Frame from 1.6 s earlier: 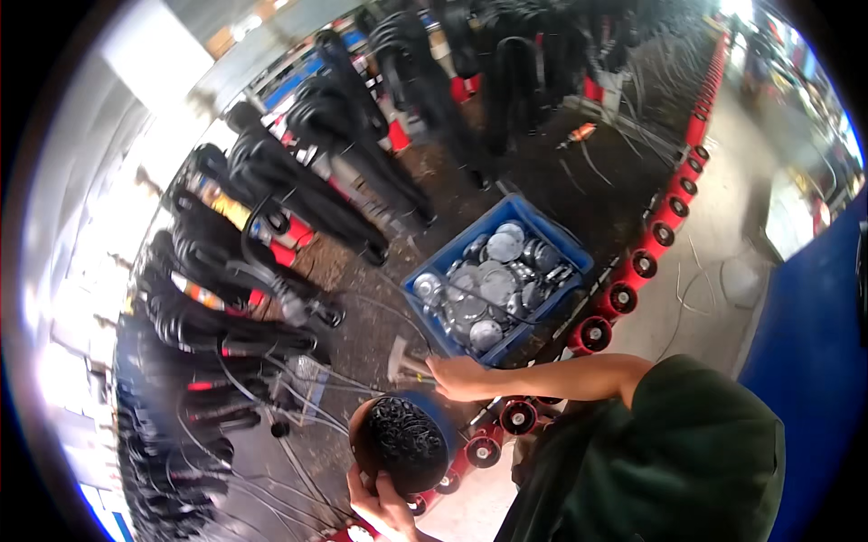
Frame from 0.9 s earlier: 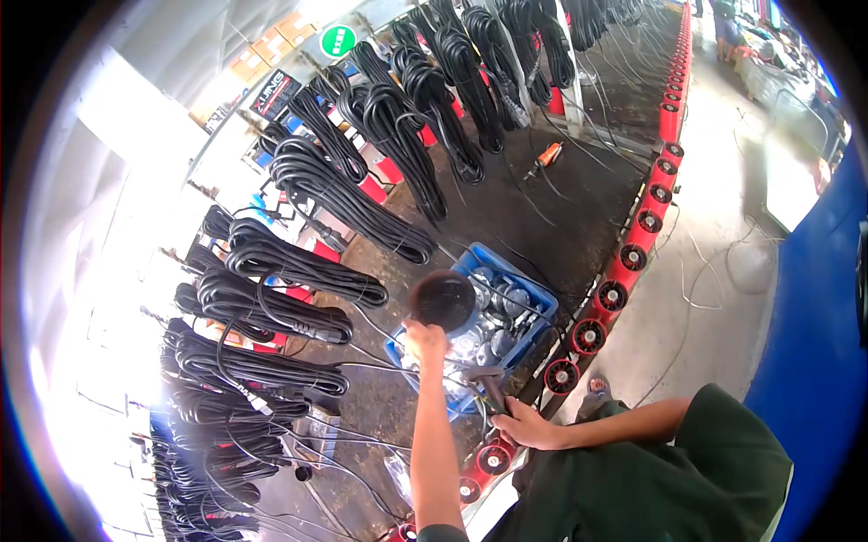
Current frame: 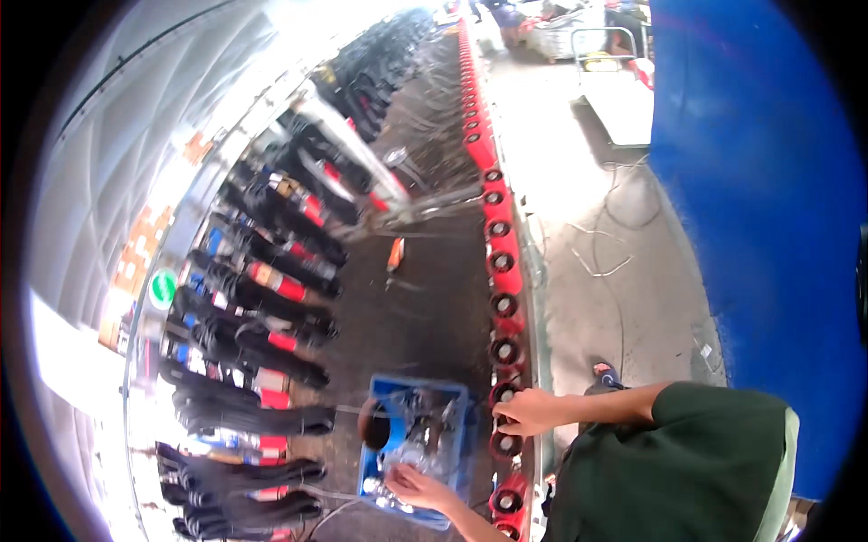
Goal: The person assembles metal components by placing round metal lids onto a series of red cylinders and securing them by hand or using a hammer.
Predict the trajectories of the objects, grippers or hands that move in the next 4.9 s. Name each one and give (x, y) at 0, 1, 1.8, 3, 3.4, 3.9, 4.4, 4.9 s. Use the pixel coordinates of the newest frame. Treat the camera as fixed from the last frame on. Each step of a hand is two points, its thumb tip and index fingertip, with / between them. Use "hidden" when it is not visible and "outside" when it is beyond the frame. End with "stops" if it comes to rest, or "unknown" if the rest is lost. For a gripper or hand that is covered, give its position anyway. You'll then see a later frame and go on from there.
left hand: (399, 461)/(398, 461) (593, 166)/(591, 164) (545, 62)/(541, 63) (508, 20)/(508, 22) (483, 10)/(483, 11) (450, 23)/(450, 25) (443, 45)/(442, 47) (446, 25)/(447, 26)
right hand: (502, 429)/(504, 416) (668, 233)/(672, 237) (610, 123)/(610, 124) (560, 60)/(561, 62) (539, 40)/(540, 42) (536, 42)/(536, 42) (488, 20)/(488, 20) (457, 37)/(454, 38)

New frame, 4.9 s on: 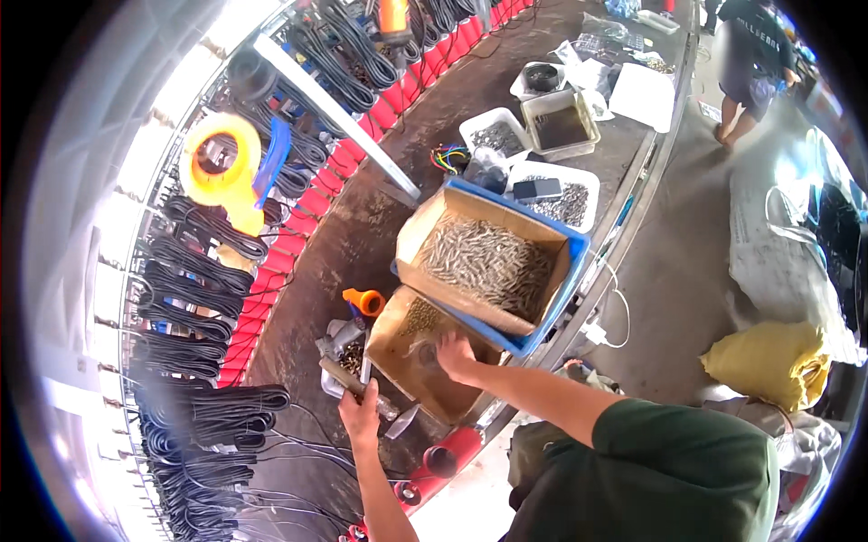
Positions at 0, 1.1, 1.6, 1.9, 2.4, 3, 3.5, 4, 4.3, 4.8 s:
clear plastic bag of black rings: (431, 352) (487, 503) outside outside outside outside outside outside outside outside
left hand: (372, 376)/(369, 382) (430, 520)/(395, 491) outside outside outside outside outside outside outside outside
right hand: (451, 354)/(445, 336) (499, 497)/(490, 482) outside outside outside outside outside outside outside outside

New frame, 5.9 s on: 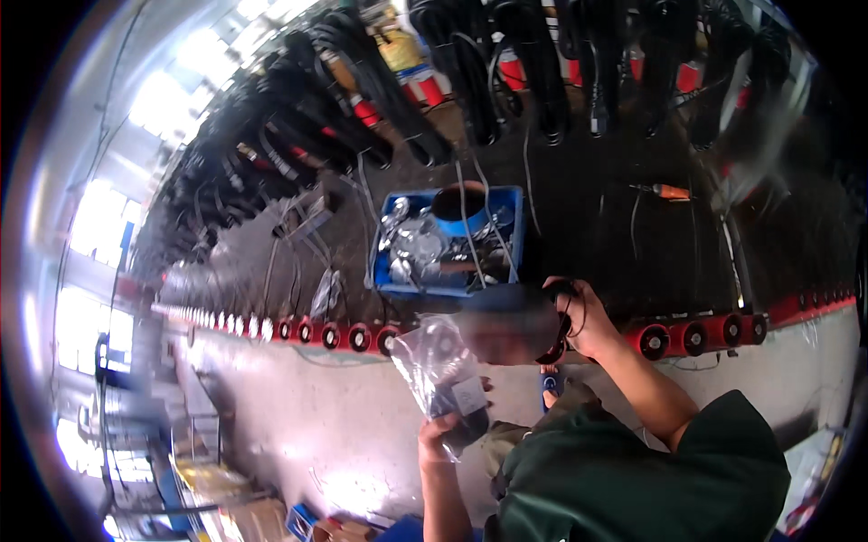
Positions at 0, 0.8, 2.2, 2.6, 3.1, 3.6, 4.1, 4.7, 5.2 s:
round blue bowl of black rings: (460, 209) (460, 209) (460, 209) (460, 209) (487, 219) (491, 217) stops
clear plastic bag of black rings: (445, 379) (454, 177) (400, 186) stops
bunch of black rubber rings: (564, 309) (520, 354) hidden (461, 204) (500, 220) (502, 217) hidden hidden hidden
left hand: (450, 419)/(460, 372) (433, 190)/(431, 188) (237, 257)/(238, 230) (194, 326)/(197, 301) (225, 322)/(246, 301) (334, 376)/(328, 355) (440, 255)/(432, 236) (437, 270)/(435, 248) (433, 278)/(422, 247)
right hand: (548, 302)/(540, 293) (525, 357)/(529, 345) (435, 258)/(441, 248) (465, 208)/(463, 200) (513, 229)/(509, 222) (506, 214)/(508, 205) (503, 228)/(511, 225) (496, 212)/(499, 210) (487, 215)/(490, 213)

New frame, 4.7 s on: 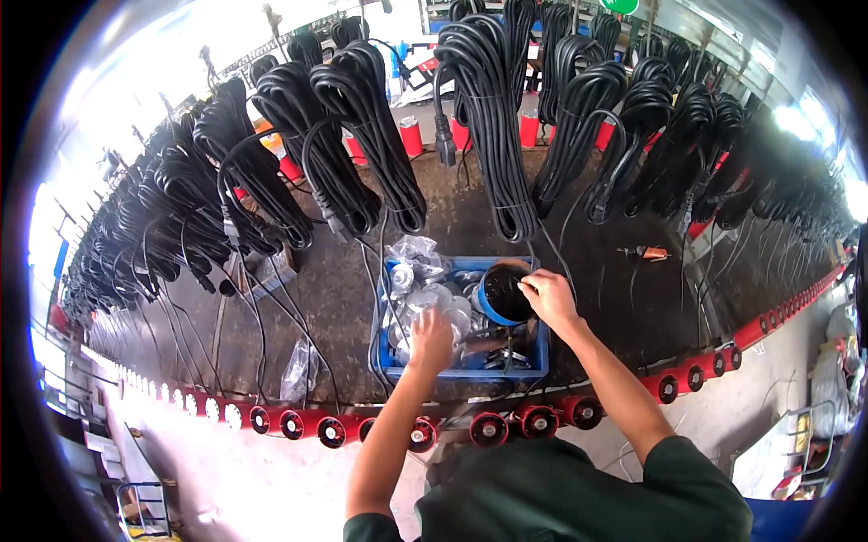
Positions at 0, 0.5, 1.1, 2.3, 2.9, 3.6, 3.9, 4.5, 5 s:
round metal lid: hidden (421, 333) (474, 368) (437, 391) (376, 471) (269, 464) (263, 463) (270, 445) (264, 444)
single black rubber ring: hidden hidden hidden hidden (499, 273) (273, 420) (265, 421) stops
left hand: (442, 346)/(441, 322) (448, 357)/(436, 323) (444, 373)/(463, 332) (430, 409)/(418, 366) (369, 483)/(355, 458) (264, 465)/(267, 451) (263, 463)/(262, 448) (279, 451)/(260, 419) (271, 447)/(262, 426)
right hand: (522, 286)/(523, 283) (527, 292)/(528, 290) (484, 352)/(483, 343) (501, 285)/(500, 284) (501, 269)/(502, 266) (281, 418)/(271, 410) (273, 422)/(262, 412) stops

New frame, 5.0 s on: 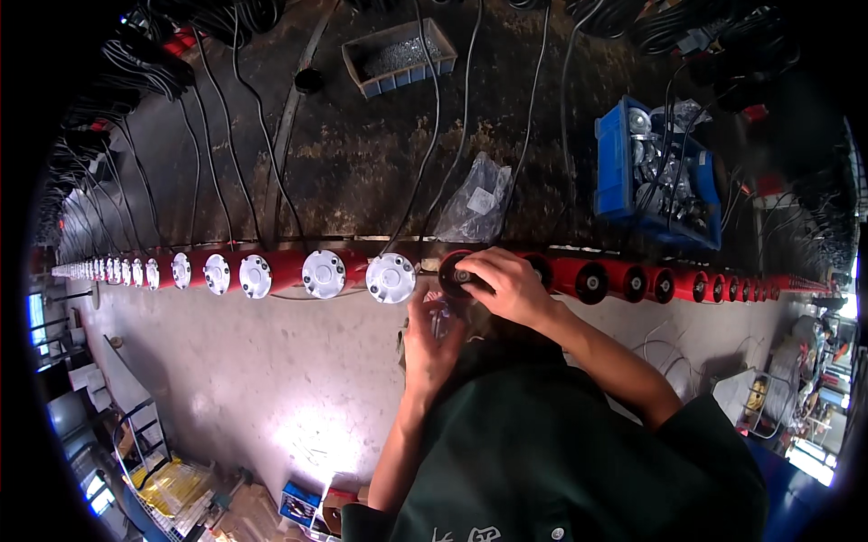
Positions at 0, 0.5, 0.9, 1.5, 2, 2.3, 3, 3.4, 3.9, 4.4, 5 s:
round metal lid: (439, 317) (432, 344) (456, 326) (464, 277) (465, 276) (465, 278) (465, 278) (466, 277) (463, 277) (487, 285) (459, 282)
left hand: (459, 320)/(433, 286) (403, 320)/(432, 307) (430, 319)/(461, 313) (482, 303)/(424, 252) (481, 301)/(427, 257) (477, 298)/(440, 256) (475, 300)/(459, 269) (474, 302)/(461, 270) (468, 291)/(432, 261) (492, 296)/(468, 256) (458, 285)/(447, 255)
right hand: (470, 284)/(462, 265) (479, 302)/(478, 274) (490, 329)/(485, 312) (484, 275)/(485, 261) (500, 275)/(494, 250) (497, 281)/(490, 255) (491, 280)/(488, 256) (495, 273)/(491, 255) (445, 237)/(449, 232) (477, 241)/(461, 238) (445, 237)/(453, 233)

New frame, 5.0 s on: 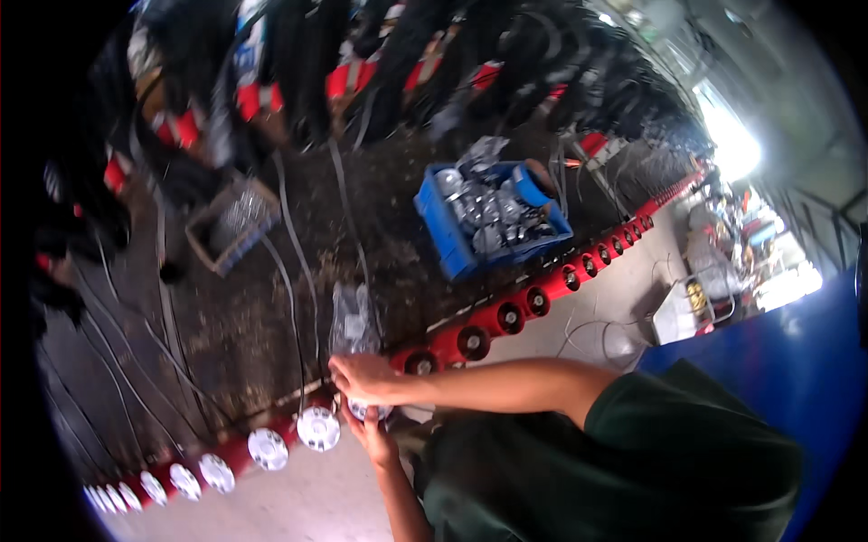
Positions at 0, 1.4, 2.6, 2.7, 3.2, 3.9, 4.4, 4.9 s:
round metal lid: (368, 405) (377, 392) (383, 383) (382, 384) (381, 383) (377, 377) (381, 384) hidden
green-handled pliers: hidden (427, 360) (421, 377) (426, 379) (409, 352) (387, 368) (370, 370) (343, 422)
left hand: (367, 409)/(346, 388) (402, 391)/(347, 378) (407, 389)/(361, 371) (407, 389)/(360, 372) (405, 389)/(359, 371) (393, 378)/(352, 369) (407, 390)/(357, 370) (380, 409)/(345, 400)
right hand: (335, 377)/(339, 370) (455, 357)/(429, 342) (450, 399)/(460, 389) (456, 402)/(462, 385) (435, 335)/(404, 337) (415, 348)/(375, 358) (391, 350)/(356, 362) (325, 417)/(328, 425)

